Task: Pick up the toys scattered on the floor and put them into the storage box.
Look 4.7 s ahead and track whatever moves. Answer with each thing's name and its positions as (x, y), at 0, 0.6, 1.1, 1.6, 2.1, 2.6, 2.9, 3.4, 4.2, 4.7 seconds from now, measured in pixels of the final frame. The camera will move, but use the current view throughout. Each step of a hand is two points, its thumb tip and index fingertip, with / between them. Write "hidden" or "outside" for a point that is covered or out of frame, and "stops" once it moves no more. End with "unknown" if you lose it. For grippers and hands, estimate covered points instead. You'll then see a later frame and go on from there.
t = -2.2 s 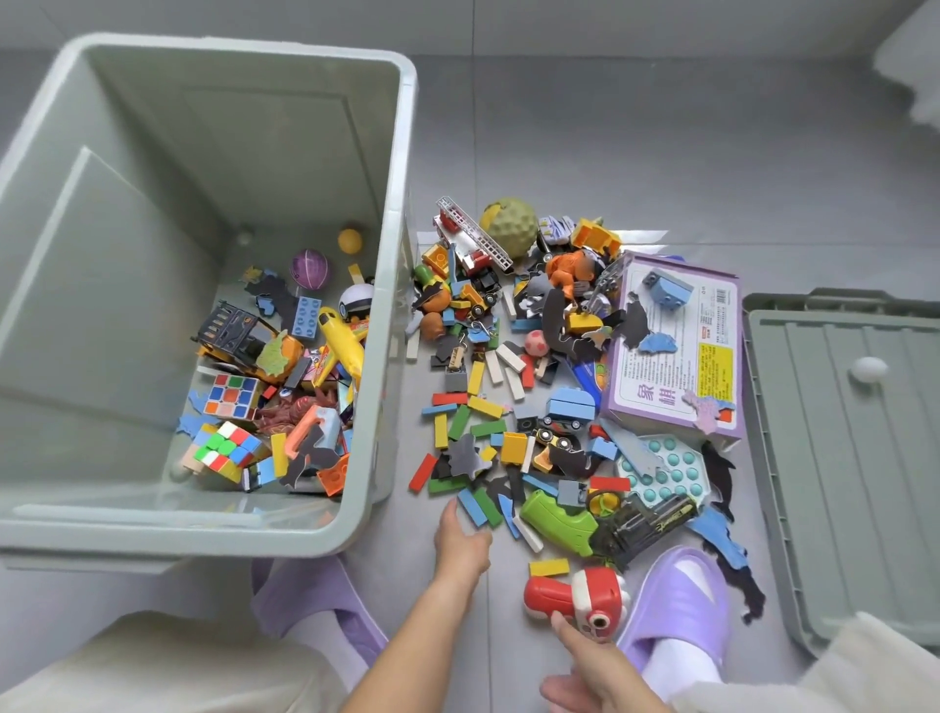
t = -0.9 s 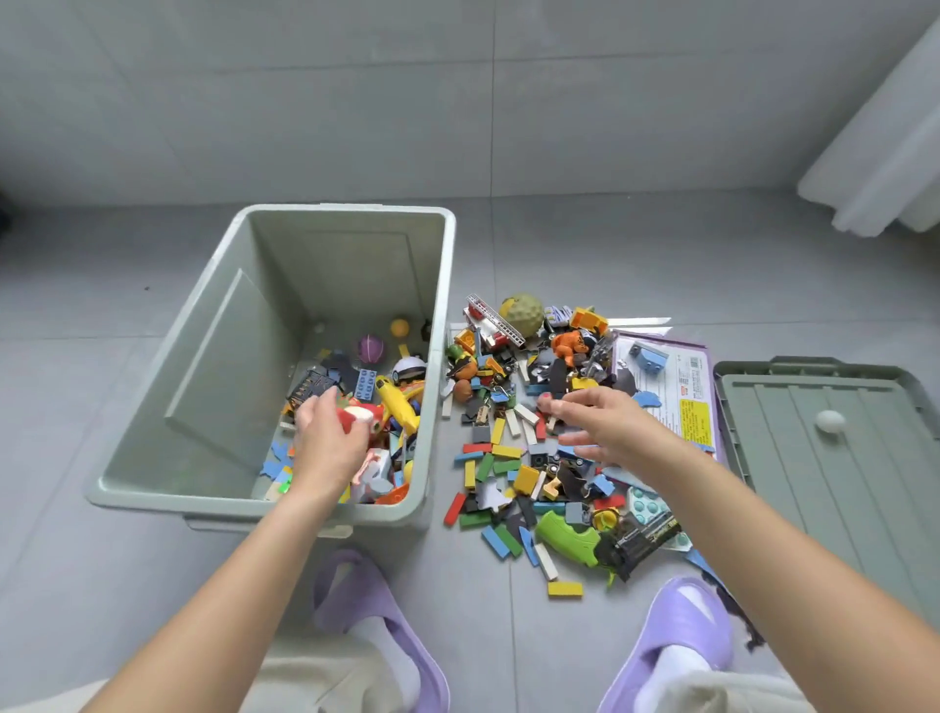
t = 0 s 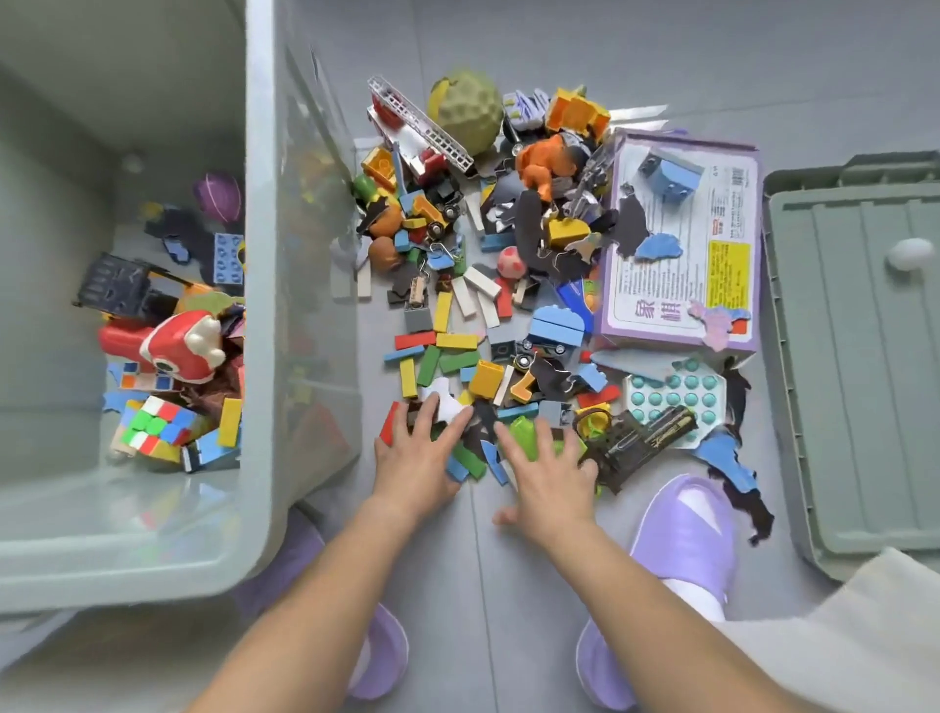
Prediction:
green and black toy gun: (590, 447) (621, 415) (577, 317) outside (198, 377) (320, 417) stops
teal and white pop-it toy: (677, 401) (677, 401) (677, 401) (677, 401) (677, 401) (677, 401) (677, 401) (677, 401) (677, 401) (613, 407)
long yellow block: (542, 511) (542, 511) (542, 511) (542, 511) (542, 511) (542, 511) (542, 511) (542, 511) (484, 449) (491, 451)
blue and black animal puzzle pieces: (731, 470) (731, 470) (731, 470) (731, 470) (731, 470) (731, 470) (731, 470) (735, 478) (665, 434) hidden
left hand: (462, 475)/(465, 404) (453, 414)/(490, 387) (428, 326)/(463, 226) (18, 418)/outside (142, 434)/(119, 390) (278, 450)/(292, 464) (336, 467)/(357, 473) (590, 517)/(621, 462) (521, 466)/(513, 434) (536, 473)/(504, 430)
right hand: (489, 507)/(502, 415) (550, 414)/(539, 373) (526, 294)/(593, 218) outside (184, 458)/(187, 428) (579, 411)/(587, 377) (610, 459)/(617, 434) (761, 486)/(757, 479) (663, 405)/(685, 416) (596, 412)/(647, 410)

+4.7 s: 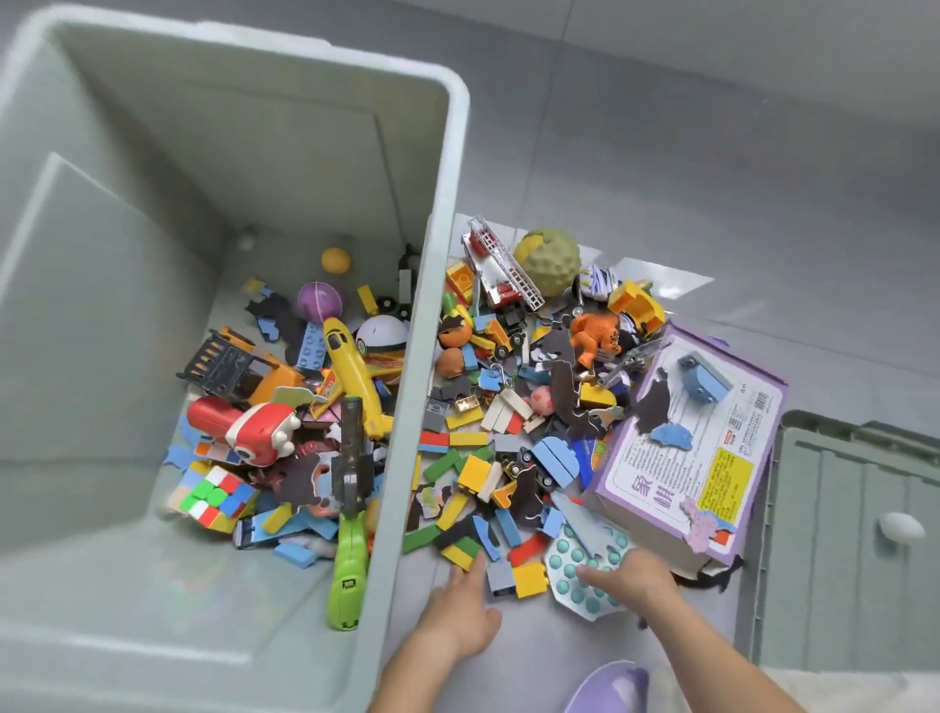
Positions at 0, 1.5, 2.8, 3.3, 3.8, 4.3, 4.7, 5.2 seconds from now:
teal and white pop-it toy: (587, 567) (616, 446) (282, 407) stops
flat grey puzzle piece: (583, 525) (592, 396) (500, 332) stops
handful of blocks with small yellow truck: hidden hidden (482, 488) (494, 479) (508, 248) (233, 297) stops
left hand: (496, 606)/(481, 547) (597, 522)/(587, 489) (434, 550)/(457, 487) (464, 492)/(483, 465) (494, 306)/(496, 271) (539, 396)/(557, 362) (485, 469)/(445, 418) (486, 456)/(481, 419)
right hand: (570, 565)/(617, 581) (624, 450)/(629, 438) (505, 555)/(496, 462) (508, 495)/(494, 468) (500, 320)/(497, 288) (530, 287)/(520, 267) (517, 476)/(513, 419) (518, 510)/(514, 457)

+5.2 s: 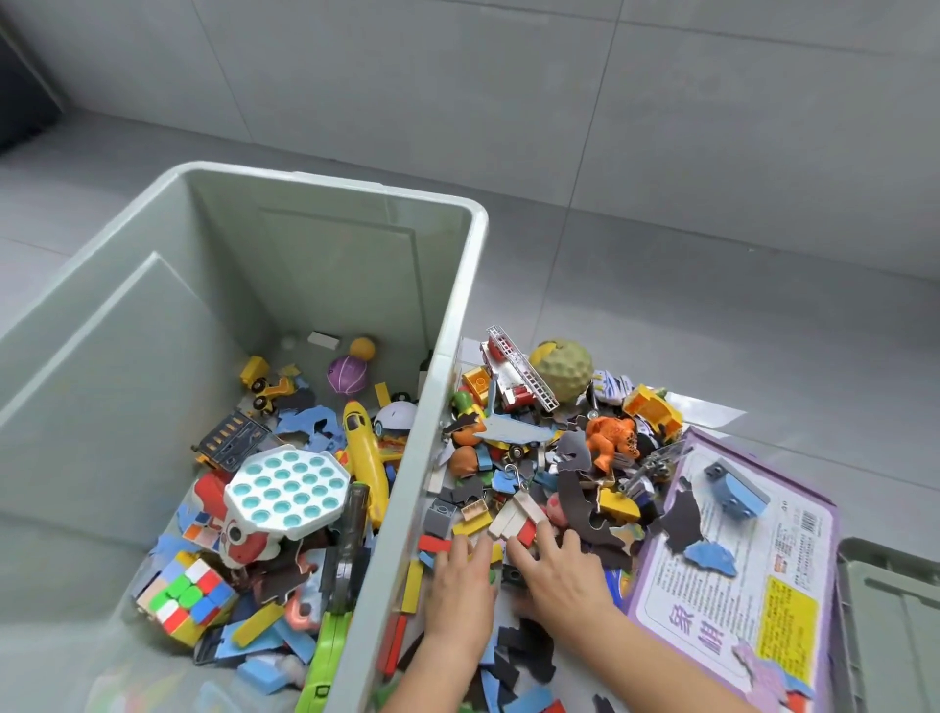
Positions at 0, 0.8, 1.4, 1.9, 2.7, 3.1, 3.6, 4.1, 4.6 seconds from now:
long yellow block: outside outside outside outside (472, 647) hidden hidden hidden hidden
bunch of yellow and green blocks: (477, 556) (275, 206) (141, 581) stops
blue toy train block: hidden (445, 339) (381, 473) stops
square yellow brick: outside outside outside outside (531, 689) (532, 659) (572, 501) (337, 506) (380, 511)
left hand: (497, 574)/(492, 528) (337, 210)/(275, 132) (628, 560)/(625, 473) outside/(502, 638) (476, 654)/(475, 606) (450, 632)/(474, 611) (556, 569)/(576, 540) (205, 450)/(194, 419) (505, 641)/(482, 548)
right hand: (533, 650)/(530, 579) (406, 308)/(438, 265) (550, 520)/(541, 488) outside/(512, 661) (543, 708)/(529, 626) (547, 667)/(539, 619) (557, 531)/(584, 483) (351, 495)/(319, 423) (523, 605)/(523, 545)

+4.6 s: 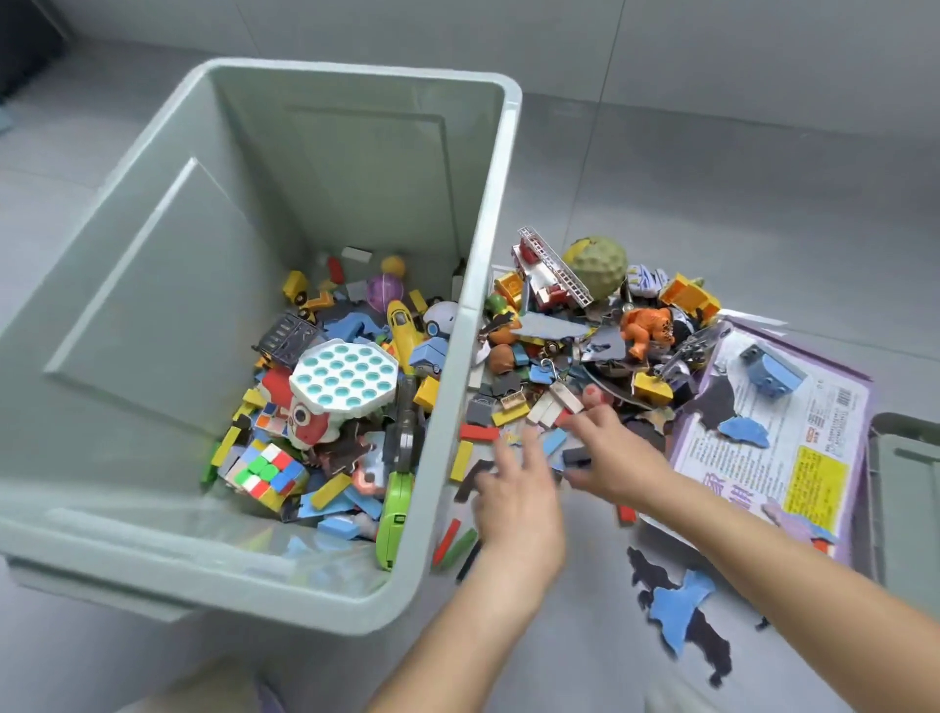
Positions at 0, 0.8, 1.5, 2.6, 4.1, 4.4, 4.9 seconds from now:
bunch of red, green and black blocks: (458, 548) (504, 483) (506, 473) (262, 210) hidden hidden hidden
bunch of small blue and black pieces: (558, 450) (545, 456) (564, 456) (399, 225) hidden hidden hidden
blue and black animal puzzle pieces: (680, 610) (680, 610) (680, 610) (680, 610) (668, 515) (754, 512) (721, 395)
dark brown animal puzzle piece: hidden hidden hidden (579, 481) (576, 474) (559, 464) (580, 419)
pink animal puzzle piece: (790, 522) (790, 522) (790, 522) (790, 522) (790, 522) (762, 492) (724, 450)
left hand: (548, 497)/(524, 423) (524, 530)/(500, 498) (513, 490)/(492, 454) (383, 229)/(331, 184) (583, 492)/(571, 457) (584, 481)/(566, 454) (620, 432)/(590, 419)
right hand: (562, 473)/(561, 426) (540, 484)/(542, 461) (564, 481)/(568, 464) (419, 278)/(410, 219) (671, 526)/(689, 530) (762, 534)/(781, 501) (728, 415)/(741, 423)

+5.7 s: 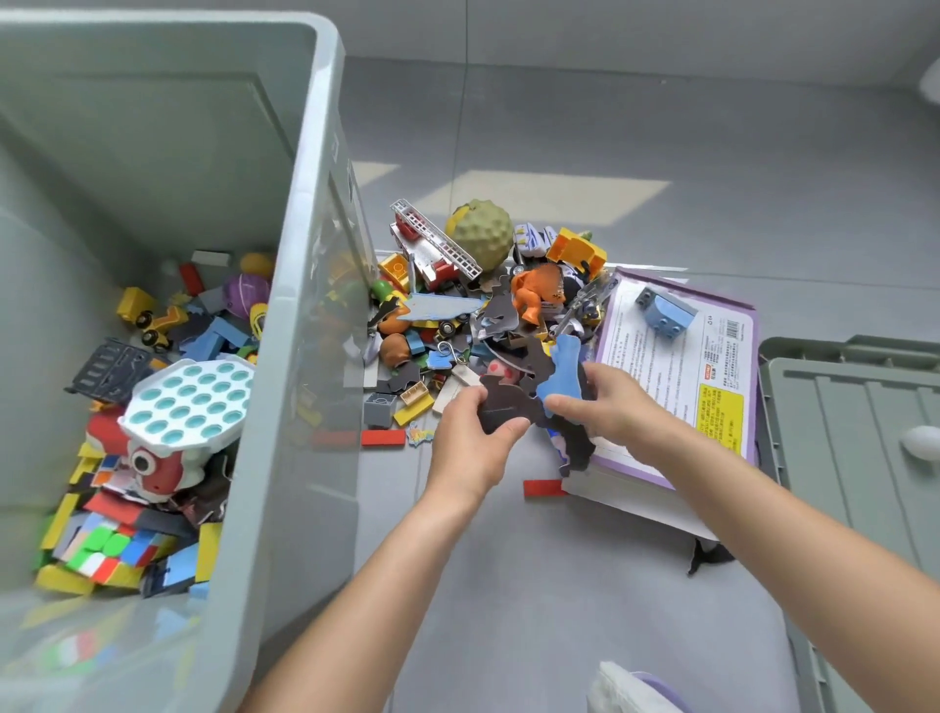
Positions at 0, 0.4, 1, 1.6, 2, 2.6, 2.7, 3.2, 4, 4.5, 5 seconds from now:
blue and black animal puzzle pieces: (562, 382) (383, 220) (209, 355) stops
dark brown animal puzzle piece: (508, 404) (236, 222) (163, 548) stops
bunch of black pieces and yellow brick: hidden hidden hidden hidden (517, 443) (517, 443) (517, 443) (516, 445) (497, 464) (495, 467) (501, 250)
small patterned puzzle piece: (421, 435) (421, 435) hidden hidden hidden (464, 441) (464, 443) (463, 440) (460, 450) (438, 419) (351, 295)
curved blue and black puzzle piece: hidden hidden hidden hidden hidden (512, 374) (513, 373) (502, 396) stops
left hand: (525, 414)/(502, 397) (124, 193)/outside (558, 401)/(514, 284) (452, 416)/(414, 368) (464, 422)/(429, 385) (460, 448)/(433, 413) (459, 444)/(433, 412) (472, 447)/(434, 392) (462, 457)/(446, 440) (460, 460)/(456, 455) (450, 311)/(429, 327)
right hand: (540, 397)/(556, 384) (265, 265)/(281, 197) (513, 244)/(534, 236) (515, 393)/(527, 328) (538, 387)/(520, 329) (505, 406)/(516, 388) (506, 405)/(520, 397) (512, 434)/(529, 417) (510, 476)/(503, 438) (482, 475)/(493, 452) (455, 247)/(451, 229)

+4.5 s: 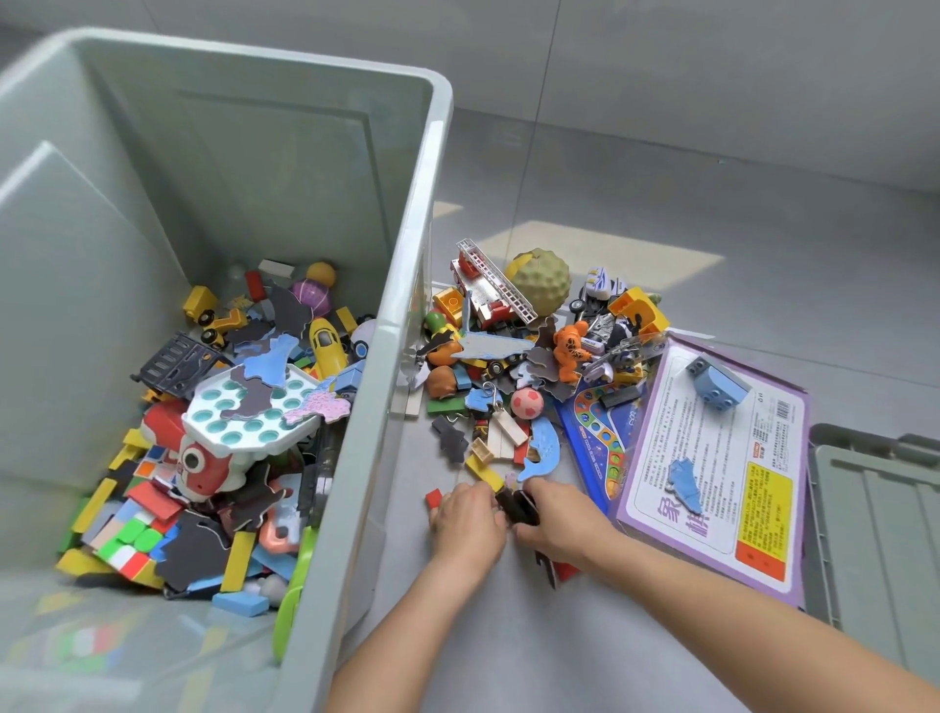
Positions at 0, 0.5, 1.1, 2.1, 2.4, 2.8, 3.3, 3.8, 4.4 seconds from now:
bunch of black pieces and yellow brick: (524, 515) (617, 314) hidden hidden hidden hidden hidden hidden hidden
small patterned puzzle piece: (507, 458) (542, 358) hidden hidden hidden hidden hidden hidden hidden
curved blue and black puzzle piece: (540, 448) (540, 448) (540, 448) (539, 464) (511, 463) (502, 489) (605, 241) hidden hidden
bunch of red and yellow blocks: hidden hidden (348, 518) (490, 479) (477, 451) (477, 497) (642, 415) (426, 396) (249, 379)
left hand: (491, 501)/(488, 496) (586, 372)/(558, 383) (206, 192)/(83, 93) (518, 479)/(470, 411) (493, 518)/(490, 482) (489, 496)/(487, 471) (665, 383)/(674, 364) (121, 246)/(38, 168) (564, 484)/(537, 436)
right hand: (513, 521)/(525, 499) (586, 308)/(569, 287) (332, 274)/(332, 240) (549, 478)/(529, 414) (515, 471)/(518, 420) (515, 492)/(515, 464) (514, 305)/(528, 282) (264, 376)/(190, 324) outside/(811, 670)

